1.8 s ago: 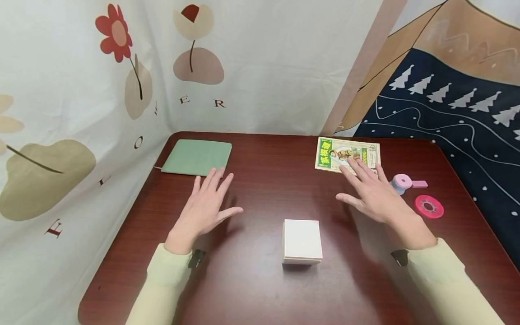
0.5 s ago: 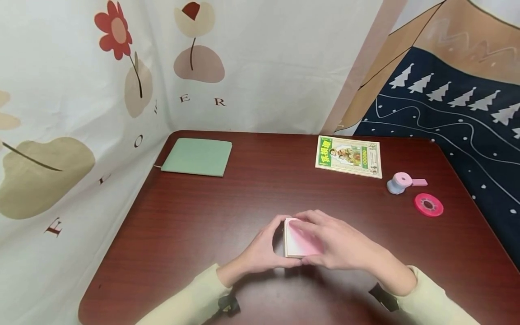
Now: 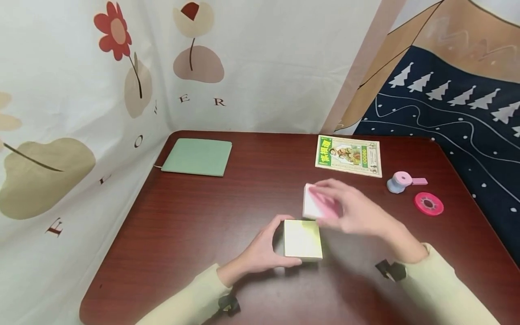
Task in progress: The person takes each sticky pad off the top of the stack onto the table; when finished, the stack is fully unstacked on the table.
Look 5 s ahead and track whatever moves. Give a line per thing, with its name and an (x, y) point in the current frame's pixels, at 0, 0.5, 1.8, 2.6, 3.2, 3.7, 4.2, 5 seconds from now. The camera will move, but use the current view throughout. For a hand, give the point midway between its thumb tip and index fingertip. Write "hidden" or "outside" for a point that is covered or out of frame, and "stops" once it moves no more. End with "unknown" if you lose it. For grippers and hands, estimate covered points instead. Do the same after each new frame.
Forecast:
pale pink sticky pad: (320, 203) (325, 190) stops
yellow sticky pad: (302, 238) (302, 238) (302, 238) (319, 220) (359, 198) stops
right hand: (306, 207) (312, 192) (283, 245) (303, 226) (347, 201) (343, 202) (327, 201) (283, 245)

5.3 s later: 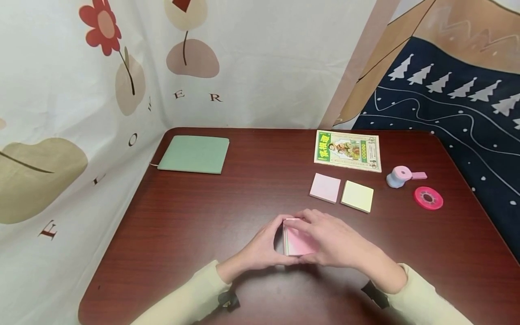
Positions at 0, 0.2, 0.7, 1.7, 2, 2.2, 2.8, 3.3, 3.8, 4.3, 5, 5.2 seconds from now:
pink sticky pad: (304, 237) (308, 237) (371, 210) (391, 209) stops
green sticky pad: hidden (301, 238) (301, 238) (301, 238) (301, 238) (301, 238) (303, 238) (303, 237) (302, 184) (293, 176) stops
right hand: (285, 243) (290, 240) (353, 211) (373, 209) (368, 206) (350, 209) (288, 247) (289, 244) (289, 188) (281, 178) (276, 181) (274, 205)

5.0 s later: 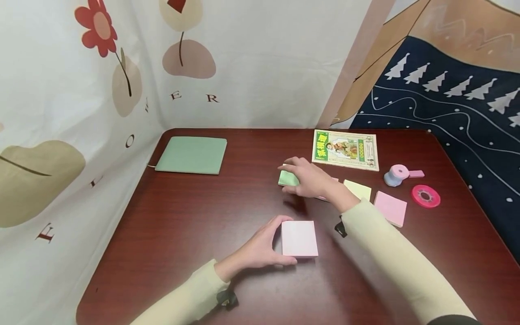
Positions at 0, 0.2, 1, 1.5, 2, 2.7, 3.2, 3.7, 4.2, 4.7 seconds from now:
pink sticky pad: (299, 238) (299, 238) (299, 239) (321, 227) (348, 226) stops
blue sticky pad: hidden hidden hidden (299, 240) (299, 240) (299, 240) (299, 240) (299, 240) (318, 231) (384, 234)
right hand: (274, 181) (272, 205) (282, 245) (306, 231) (333, 228) (334, 228) (299, 237) (283, 245) (304, 236) (369, 238)

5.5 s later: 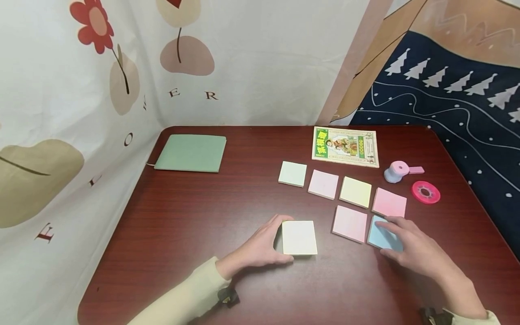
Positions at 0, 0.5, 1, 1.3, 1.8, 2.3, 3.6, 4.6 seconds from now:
pale yellow sticky pad: (299, 237) (299, 237) (299, 237) (299, 237) (310, 217) (278, 192) (270, 196) (270, 196)
right hand: (372, 242) (350, 228) (294, 249) (292, 247) (302, 226) (271, 198) (279, 203) (302, 244)

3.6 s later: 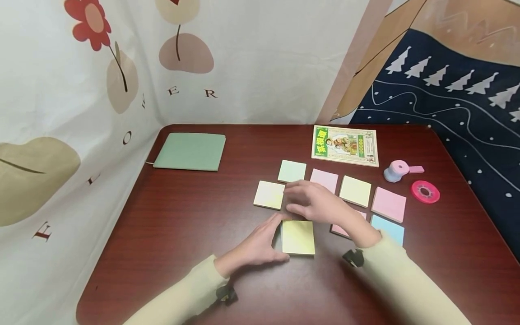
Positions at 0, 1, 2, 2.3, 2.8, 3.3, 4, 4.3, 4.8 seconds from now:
yellow sticky pad: (298, 237) (307, 235) (263, 165) stops
blue sticky pad: hidden (294, 238) (294, 238) (294, 238) (294, 238) (294, 238) (296, 237) (297, 236) (315, 219)
right hand: (278, 203) (301, 243) (257, 169) (251, 168) (254, 169) (280, 210) (289, 245) (291, 244) (307, 226)

